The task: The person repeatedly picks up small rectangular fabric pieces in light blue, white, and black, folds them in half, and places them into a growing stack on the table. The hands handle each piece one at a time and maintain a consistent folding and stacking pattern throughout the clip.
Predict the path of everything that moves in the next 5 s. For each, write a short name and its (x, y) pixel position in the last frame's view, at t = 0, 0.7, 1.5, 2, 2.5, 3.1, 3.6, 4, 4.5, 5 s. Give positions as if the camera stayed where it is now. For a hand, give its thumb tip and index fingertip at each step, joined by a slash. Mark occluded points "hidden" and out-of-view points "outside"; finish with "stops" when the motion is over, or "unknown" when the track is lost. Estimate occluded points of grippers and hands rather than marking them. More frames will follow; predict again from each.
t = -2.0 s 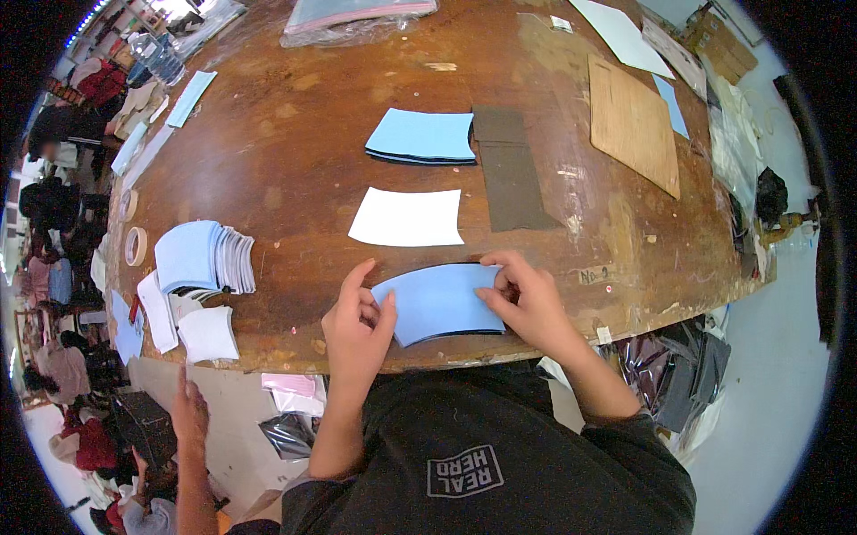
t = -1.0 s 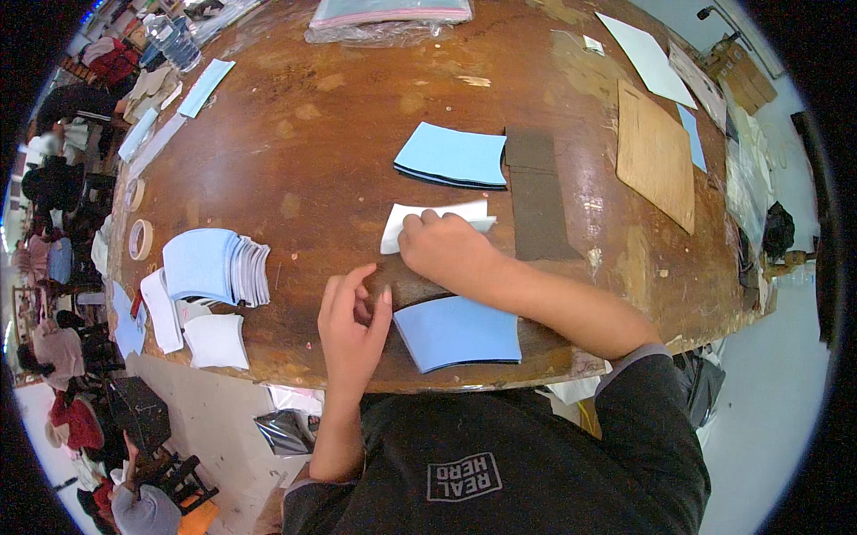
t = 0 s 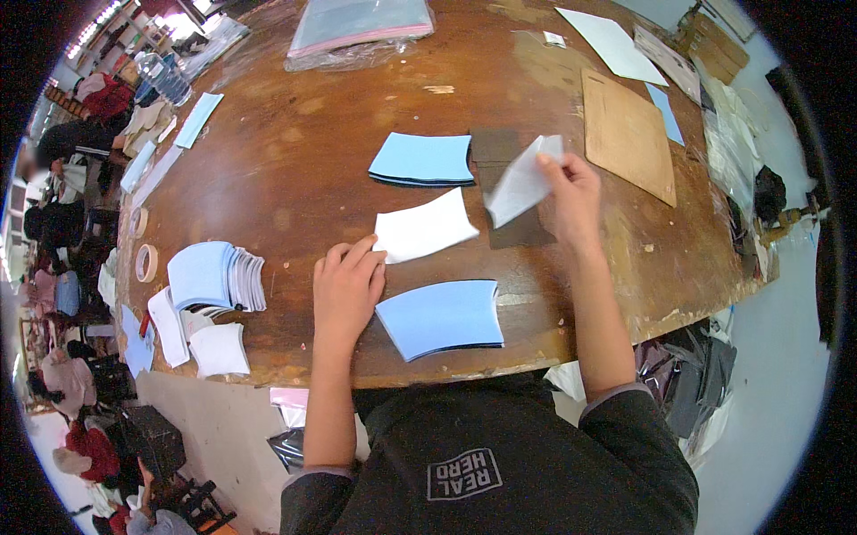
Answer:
thin white fabric piece: (522, 181) (417, 264) (440, 316) (442, 318) (442, 318) hidden hidden hidden hidden hidden
light blue fabric piece: (423, 156) (423, 156) (423, 156) (423, 156) (412, 153) (437, 312) (443, 312) stops
left hand: (379, 271)/(379, 257) (399, 274)/(387, 243) (399, 330)/(379, 295) (386, 320)/(366, 290) (376, 310)/(363, 286) (402, 301)/(381, 275) (404, 314)/(373, 276) (406, 319)/(377, 282) (407, 322)/(386, 291) (407, 321)/(389, 290)
right hand: (530, 161)/(526, 170) (422, 274)/(429, 260) (487, 313)/(489, 288) (470, 241)/(473, 214) (412, 178)/(413, 174) (457, 313)/(457, 291) (481, 308)/(507, 323) (478, 312)/(505, 319) (481, 299)/(501, 289) (479, 301)/(495, 290)

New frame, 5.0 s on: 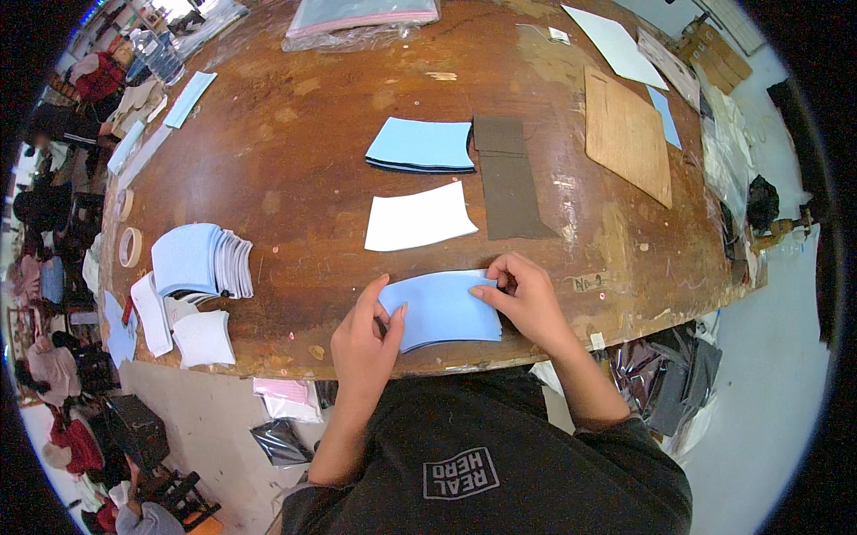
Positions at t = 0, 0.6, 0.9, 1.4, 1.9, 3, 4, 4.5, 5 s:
thin white fabric piece: (420, 218) (420, 218) (420, 218) (411, 205) (410, 208) (450, 303) (439, 309) (439, 309) hidden
light blue fabric piece: (422, 143) (422, 143) (422, 143) (422, 143) (422, 143) (422, 143) (422, 143) (409, 134) (431, 299)
left hand: (400, 311)/(382, 279) (401, 311)/(384, 281) (397, 317)/(391, 306) (354, 278)/(343, 260) (389, 233)/(383, 221) (395, 306)/(380, 272) (379, 300)/(354, 267) (375, 287)/(354, 256) (378, 279)/(372, 267)
right hand: (475, 292)/(491, 282) (478, 285)/(496, 275) (470, 283)/(474, 263) (406, 239)/(409, 232) (403, 225)/(407, 220) (494, 298)/(494, 272) (439, 207)/(441, 183) (407, 166)/(405, 159) (470, 299)/(463, 270)

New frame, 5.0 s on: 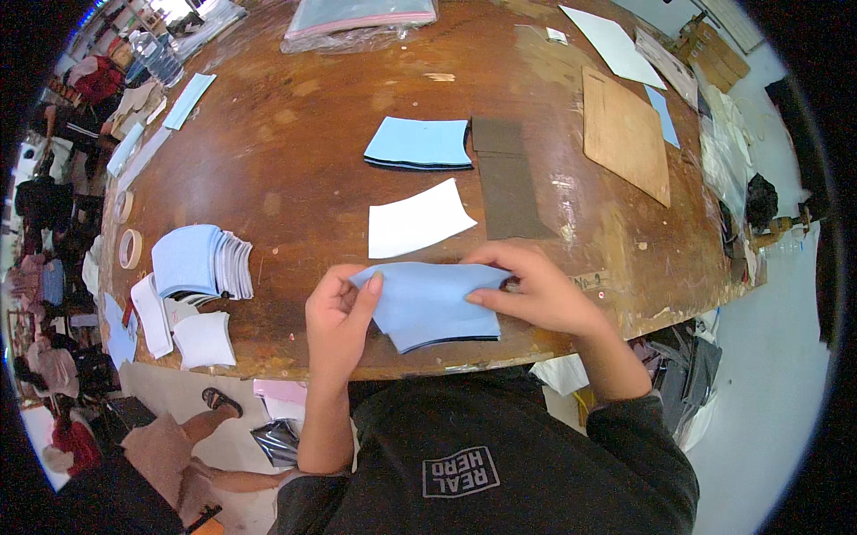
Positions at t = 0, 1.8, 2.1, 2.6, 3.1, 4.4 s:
light blue fabric piece: (431, 298) (418, 330) (418, 330) (418, 330) hidden hidden
thin white fabric piece: (420, 222) (400, 222) (476, 160) (452, 311) (435, 305) (439, 309)
left hand: (378, 279)/(372, 267) (376, 264)/(379, 244) (370, 258)/(384, 240) (399, 279)/(391, 267) (394, 305)/(379, 324) (362, 259)/(347, 232)
right hand: (470, 299)/(463, 270) (399, 229)/(404, 226) (504, 155)/(503, 153) (451, 295)/(428, 236) (481, 310)/(484, 263) (406, 155)/(402, 149)

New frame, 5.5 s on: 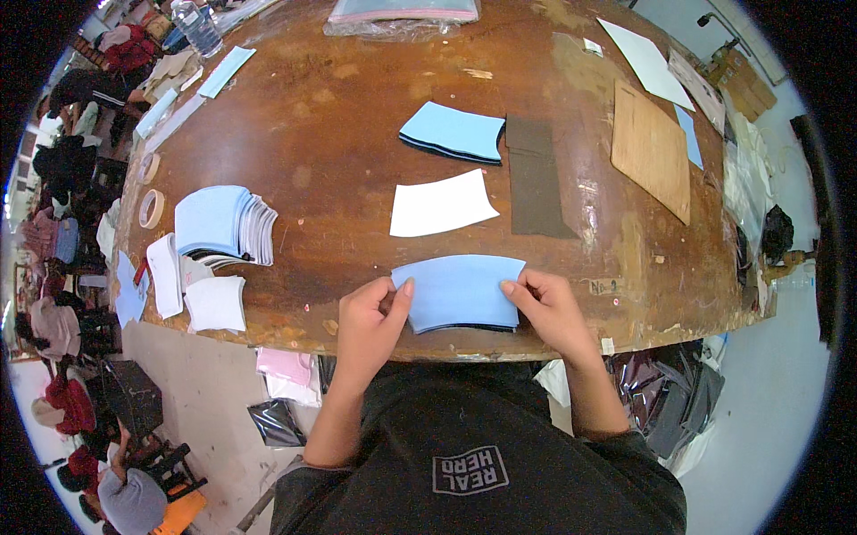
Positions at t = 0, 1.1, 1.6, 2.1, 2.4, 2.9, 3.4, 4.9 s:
thin white fabric piece: (443, 206) (431, 200) (429, 195) (404, 200) (419, 212) (582, 136) (445, 268) (460, 299)
left hand: (413, 284)/(399, 300) (396, 278)/(384, 239) (380, 251)/(377, 216) (388, 252)/(387, 211) (396, 253)/(395, 218) (372, 242)/(369, 216) (400, 261)/(402, 249) (401, 275)/(383, 247)
right hand: (502, 285)/(514, 301) (438, 234)/(429, 222) (432, 230)/(431, 220) (405, 216)/(420, 209) (413, 200)/(418, 199) (574, 150)/(573, 148) (486, 281)/(483, 253) (435, 158)/(436, 140)

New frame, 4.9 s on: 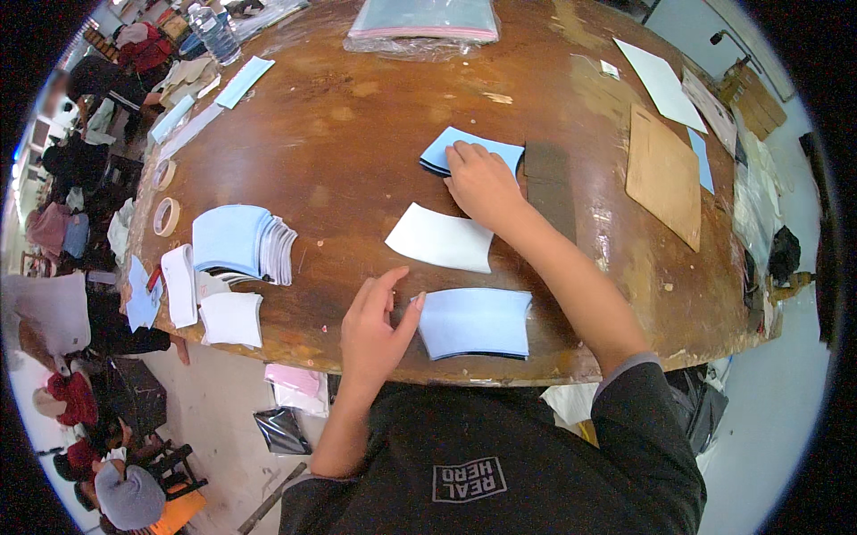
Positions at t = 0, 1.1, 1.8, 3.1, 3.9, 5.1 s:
light blue fabric piece: (471, 150) (438, 285) (472, 317) (472, 326) (472, 326) hidden
thin white fabric piece: (442, 241) (442, 241) (442, 241) (436, 223) (499, 308) (471, 318)
left hand: (419, 301)/(402, 273) (439, 298)/(429, 263) (431, 310)/(411, 273) (411, 268)/(412, 243) (451, 293)/(454, 246) (426, 308)/(412, 274)
right hand: (454, 184)/(455, 165) (458, 286)/(454, 270) (508, 315)/(519, 290) (432, 241)/(438, 235) (499, 292)/(496, 270) (513, 304)/(527, 285)

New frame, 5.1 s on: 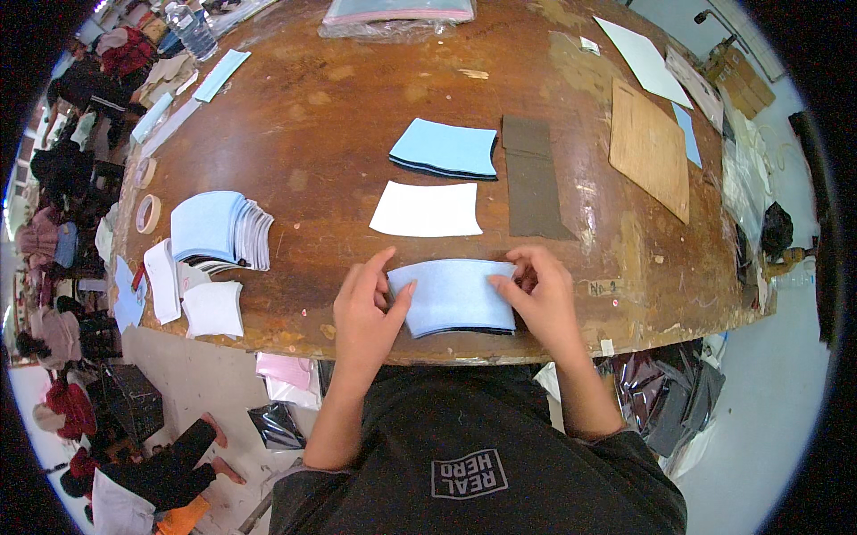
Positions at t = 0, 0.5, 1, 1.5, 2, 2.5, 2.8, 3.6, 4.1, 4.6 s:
light blue fabric piece: (446, 146) (446, 146) (448, 143) (447, 287) (454, 293) stops
thin white fabric piece: (427, 210) (427, 210) (427, 210) (427, 210) (427, 210) (427, 210) (427, 210) (427, 196) (403, 208) (420, 207)
left hand: (405, 286)/(390, 252) (407, 282)/(405, 269) (388, 269)/(386, 253) (415, 264)/(404, 251) (411, 289)/(394, 260) (411, 292)/(392, 260) (392, 279)/(375, 252) (379, 237)/(377, 213) (395, 229)/(393, 206) (385, 227)/(384, 219)
right hand: (496, 279)/(510, 259) (488, 259)/(488, 230) (427, 165)/(429, 160) (452, 274)/(443, 253) (494, 282)/(501, 263) (491, 284)/(502, 264) (467, 258)/(472, 233) (412, 228)/(408, 219) (404, 228)/(418, 216) (436, 190)/(442, 194)

